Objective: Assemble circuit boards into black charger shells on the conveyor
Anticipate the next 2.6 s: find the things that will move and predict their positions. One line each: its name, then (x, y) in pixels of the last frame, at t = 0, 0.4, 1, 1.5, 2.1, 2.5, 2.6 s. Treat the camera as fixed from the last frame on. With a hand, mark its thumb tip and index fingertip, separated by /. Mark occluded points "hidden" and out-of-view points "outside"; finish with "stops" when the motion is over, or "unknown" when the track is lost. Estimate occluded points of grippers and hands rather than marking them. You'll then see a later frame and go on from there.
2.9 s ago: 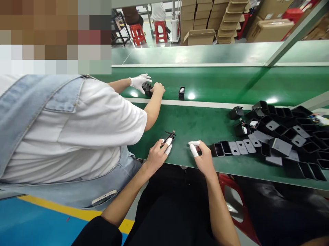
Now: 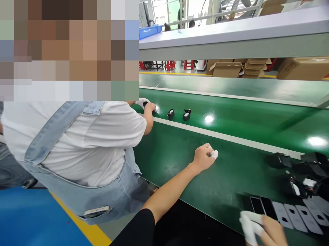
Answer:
black charger shell: (254, 204) (254, 204) (232, 197) (220, 194) stops
left hand: (216, 152)/(209, 158) (242, 207)/(250, 187) (224, 198)/(225, 183) (212, 195)/(212, 178) stops

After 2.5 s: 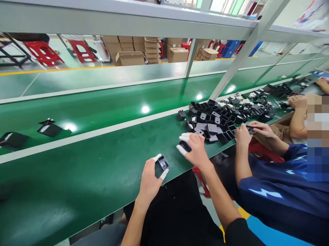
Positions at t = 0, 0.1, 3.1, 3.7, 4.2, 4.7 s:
right hand: (180, 144)/(180, 137) (179, 148)/(179, 141) (212, 104)/(215, 102) (215, 103)/(217, 103) (213, 104)/(216, 103) (224, 96)/(227, 94)

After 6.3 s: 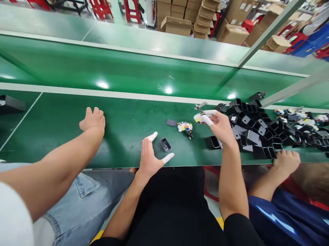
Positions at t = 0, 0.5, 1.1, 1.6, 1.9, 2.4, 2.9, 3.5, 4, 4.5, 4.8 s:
black charger shell: (165, 145) (165, 145) (165, 145) (165, 145) (165, 145) (163, 146) (163, 149) (163, 151) (161, 153) (149, 151) (149, 149)
circuit board with wired plug cap: (199, 118) (167, 157) (188, 202) (206, 215) (210, 209) (186, 152) (197, 144) (176, 148) (184, 154) (182, 152) (182, 152)
left hand: (170, 152)/(157, 134) (166, 164)/(162, 159) (190, 222)/(183, 215) outside (184, 235)/(179, 227) (168, 151)/(164, 139) (165, 154)/(165, 140) (165, 156)/(165, 143) (161, 162)/(161, 143) (161, 153)/(147, 147) (158, 148)/(150, 145)
right hand: (200, 117)/(200, 114) (171, 161)/(174, 154) (183, 211)/(185, 189) (203, 224)/(206, 197) (205, 218)/(211, 192) (180, 160)/(187, 144) (207, 139)/(190, 139) (171, 149)/(178, 142) (182, 164)/(185, 145) (182, 162)/(187, 142) (181, 160)/(185, 143)

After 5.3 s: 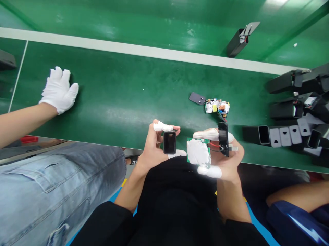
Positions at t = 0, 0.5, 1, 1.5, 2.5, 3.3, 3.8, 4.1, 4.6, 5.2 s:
circuit board with wired plug cap: (198, 152) (185, 149) (182, 147) (180, 147) (178, 145) (178, 144) (183, 147) (186, 148) (180, 147) (179, 147)
left hand: (187, 155)/(168, 130) (186, 151)/(174, 131) (184, 147)/(176, 132) (177, 143)/(177, 132) (183, 146)/(177, 132) (188, 152)/(177, 136) (187, 149)/(180, 132) (187, 149)/(181, 131) (184, 147)/(180, 135) (182, 146)/(180, 135)
right hand: (196, 171)/(207, 137) (179, 169)/(190, 143) (176, 165)/(187, 139) (176, 161)/(185, 139) (176, 157)/(182, 138) (176, 155)/(182, 136) (180, 160)/(190, 139) (183, 161)/(192, 140) (178, 159)/(185, 141) (178, 159)/(184, 140)

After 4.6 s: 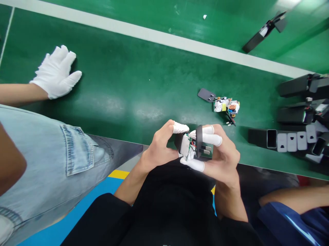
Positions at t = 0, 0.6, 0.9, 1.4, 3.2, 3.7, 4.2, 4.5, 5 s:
black charger shell: (180, 141) (179, 141) (180, 141) (180, 141) hidden (251, 206) (261, 187) (258, 188) (253, 193)
circuit board with wired plug cap: (187, 146) (186, 145) (185, 145) (185, 142) hidden (255, 178) (241, 168) (236, 166) (228, 163)
left hand: (189, 146)/(187, 133) (187, 144)/(187, 133) (184, 145)/(186, 133) (195, 152)/(188, 132) unknown
right hand: (183, 158)/(194, 140) (183, 158)/(193, 139) (183, 156)/(192, 139) (182, 153)/(191, 133) unknown

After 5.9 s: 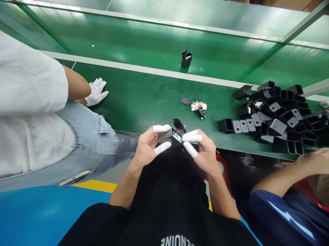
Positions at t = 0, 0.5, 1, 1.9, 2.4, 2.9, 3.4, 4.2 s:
black charger shell: (167, 138) (169, 144) (176, 154) (178, 147) (176, 144) stops
circuit board with wired plug cap: (177, 136) (179, 141) (184, 147) (188, 149) (184, 146) (184, 146) stops
left hand: (171, 145)/(167, 130) (172, 151)/(175, 135) (178, 154)/(178, 141) (174, 142)/(177, 137) stops
right hand: (184, 145)/(184, 142) (186, 146)/(189, 150) (184, 162)/(182, 139) (180, 170)/(195, 139) (176, 166)/(194, 136) (176, 164)/(192, 136) (175, 161)/(188, 136) (175, 158)/(186, 135)

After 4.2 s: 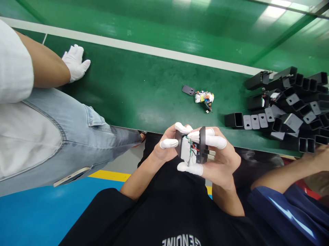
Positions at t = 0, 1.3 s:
circuit board with wired plug cap: (188, 150) (186, 139)
left hand: (179, 143)/(182, 135) (179, 140)/(180, 128)
right hand: (178, 165)/(194, 141) (180, 157)/(190, 157)

